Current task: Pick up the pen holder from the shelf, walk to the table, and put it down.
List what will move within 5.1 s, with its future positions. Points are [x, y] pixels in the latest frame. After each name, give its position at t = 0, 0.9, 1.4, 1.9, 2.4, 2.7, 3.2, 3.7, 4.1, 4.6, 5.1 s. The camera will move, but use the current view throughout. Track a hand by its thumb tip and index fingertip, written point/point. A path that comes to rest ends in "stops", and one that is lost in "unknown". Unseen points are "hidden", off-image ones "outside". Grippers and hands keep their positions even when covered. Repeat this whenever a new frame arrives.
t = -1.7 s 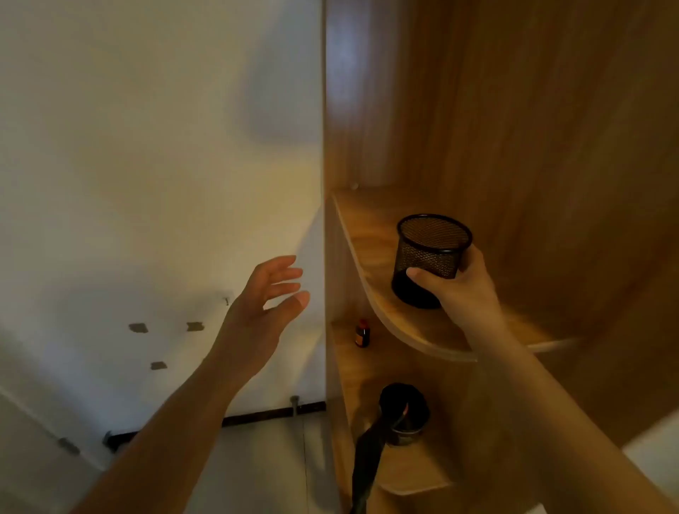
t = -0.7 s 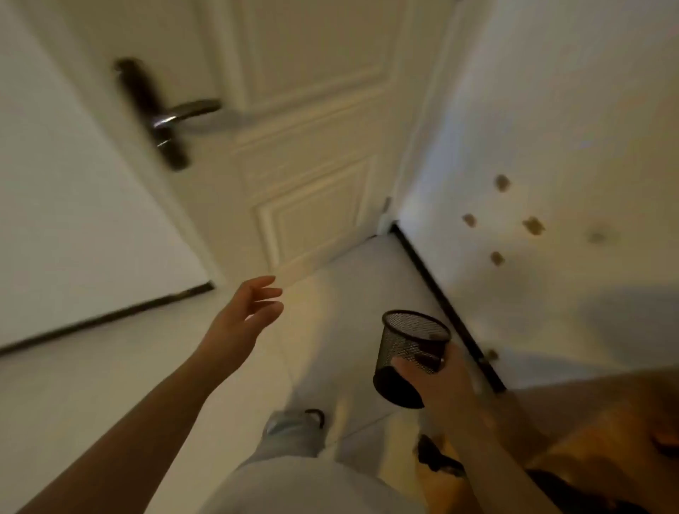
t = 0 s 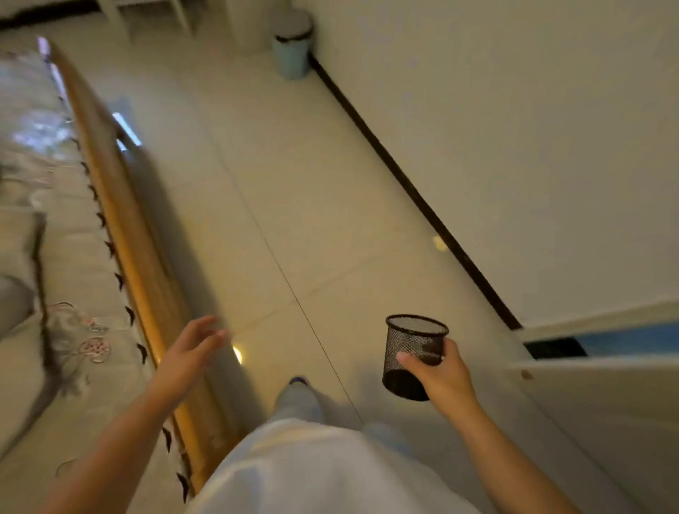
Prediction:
black mesh pen holder: [413, 356] outside outside outside outside outside outside outside outside outside outside
left hand: [224, 331]/[222, 316] [131, 62]/[125, 62] outside outside outside outside outside outside outside outside outside
right hand: [396, 358]/[420, 336] [232, 23]/[245, 23] outside outside outside outside outside outside outside outside outside

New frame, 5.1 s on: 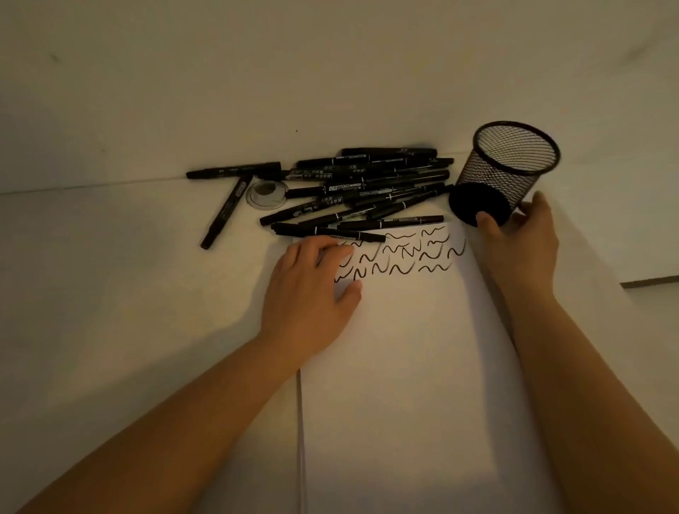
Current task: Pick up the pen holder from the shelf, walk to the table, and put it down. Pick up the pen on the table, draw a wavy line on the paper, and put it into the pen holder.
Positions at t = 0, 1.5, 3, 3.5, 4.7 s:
black mesh pen holder: [503, 175] [488, 192] stops
slim black twin-tip marker: hidden [288, 215] [378, 281] [372, 288] [326, 310]
left hand: [355, 280]/[346, 243] [261, 225]/[263, 233] [273, 313]/[280, 303] [269, 309]/[281, 299] [297, 341]/[290, 338]
right hand: [482, 212]/[530, 190] [336, 260]/[332, 253] [340, 276]/[334, 290] [329, 288]/[330, 303] [313, 305]/[306, 314]

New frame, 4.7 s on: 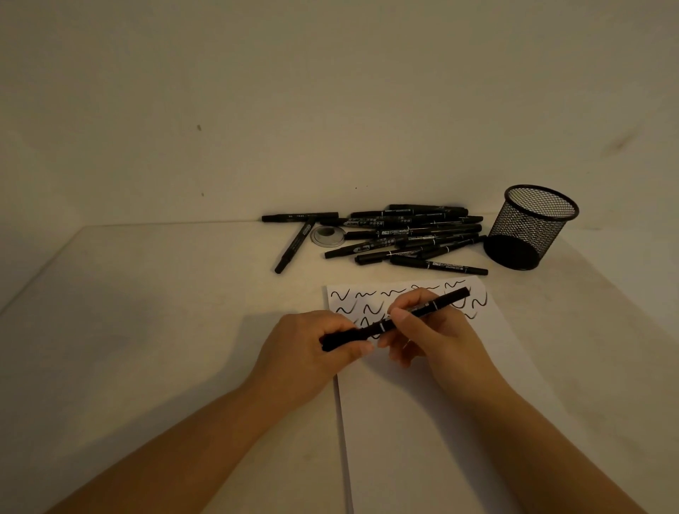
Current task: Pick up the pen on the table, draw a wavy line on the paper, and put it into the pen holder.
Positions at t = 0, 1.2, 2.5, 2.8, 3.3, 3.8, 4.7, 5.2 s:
slim black twin-tip marker: [397, 320] [388, 308] [529, 198] [515, 212] [525, 214] stops
thick black marker: [299, 217] [299, 217] [307, 216] [309, 219] [300, 203] [419, 249] [507, 315] [478, 295]
left hand: [375, 343]/[366, 342] [343, 299]/[357, 336] [297, 219]/[301, 211] [296, 222]/[299, 214] [288, 204]/[288, 200] [393, 258]/[406, 252] [427, 315]/[414, 374] [415, 299]/[401, 350]
right hand: [391, 310]/[387, 316] [373, 309]/[374, 321] [520, 189]/[526, 202] [507, 200]/[520, 203] [508, 208]/[532, 183] [426, 233]/[409, 244] [460, 270]/[459, 312] [443, 255]/[448, 286]

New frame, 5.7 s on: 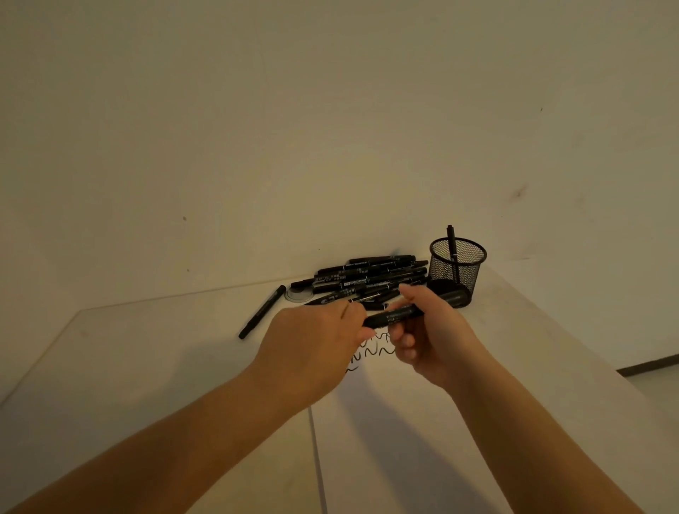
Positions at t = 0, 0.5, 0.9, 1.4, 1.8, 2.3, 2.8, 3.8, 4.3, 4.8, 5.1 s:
thick black marker: [405, 313] [463, 316] [403, 331] [398, 340] [422, 333] [404, 338] [391, 346] [378, 349] [376, 342] [379, 317] [474, 209]
thick black marker: [315, 283] [315, 283] [315, 283] [315, 283] [315, 283] [315, 283] [315, 283] [315, 283] [315, 283] [315, 283] [329, 280]
left hand: [367, 333]/[338, 340] [285, 309]/[292, 333] [331, 343]/[336, 354] [330, 350]/[332, 363] [334, 353]/[335, 365] [344, 361]/[345, 361] [353, 366]/[353, 363] [347, 369]/[349, 389] [347, 363]/[346, 383] [367, 314]/[366, 346] [348, 265]/[350, 272]
right hand: [397, 288]/[390, 313] [444, 292]/[433, 324] [378, 325]/[379, 335] [377, 333]/[380, 345] [397, 322]/[401, 331] [396, 326]/[391, 340] [384, 334]/[383, 347] [368, 339]/[362, 354] [378, 330]/[369, 361] [387, 334]/[381, 314] [463, 206]/[481, 165]

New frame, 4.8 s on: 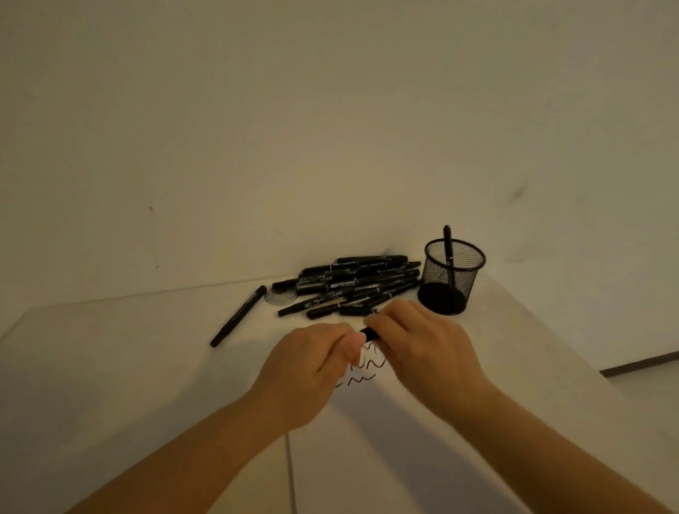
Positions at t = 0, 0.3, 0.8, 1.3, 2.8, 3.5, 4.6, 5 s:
thick black marker: [370, 334] [480, 211] [463, 253] [460, 254] [466, 267] stops
thick black marker: [300, 283] [316, 280] [339, 275] [336, 268] [429, 402] [497, 364] [438, 337] [422, 351]
left hand: [356, 331]/[354, 366] [336, 267]/[338, 274] [334, 270]/[333, 266] [333, 262]/[332, 256] [375, 417]/[359, 409] [297, 383]/[290, 425] [370, 404]/[364, 431] [366, 398]/[368, 411]
right hand: [378, 348]/[372, 326] [468, 206]/[491, 160] [459, 230]/[459, 216] [459, 245]/[457, 233] [383, 377]/[398, 407] [450, 348]/[454, 362] [414, 331]/[416, 342] [414, 334]/[402, 351]

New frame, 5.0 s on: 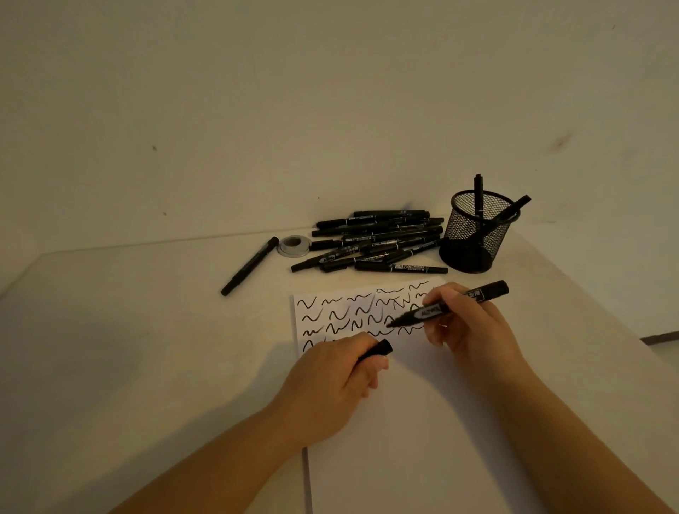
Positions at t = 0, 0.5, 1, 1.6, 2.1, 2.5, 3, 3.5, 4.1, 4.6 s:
thick black marker: [449, 305] [423, 320] [415, 319] [414, 321] [413, 311] [387, 296] [459, 201] [494, 182] [475, 204] hidden
black marker with white lettering: [350, 221] [350, 221] [350, 221] [350, 221] [350, 221] [350, 221] [350, 221] [356, 221] [355, 224] [357, 203]
left hand: [383, 353]/[384, 367] [385, 346]/[388, 354] [377, 343]/[377, 357] [376, 351]/[371, 368] [376, 340]/[375, 358] [365, 318]/[358, 351] [361, 221]/[357, 252] [321, 224]/[326, 217] [327, 230]/[328, 223] [326, 209]/[326, 203]
right hand: [439, 288]/[425, 306] [415, 304]/[418, 310] [405, 314]/[405, 325] [400, 320]/[402, 328] [401, 306]/[397, 319] [397, 303]/[392, 294] [458, 214]/[460, 196] [488, 186]/[500, 149] [471, 197]/[479, 188] [477, 185]/[481, 163]

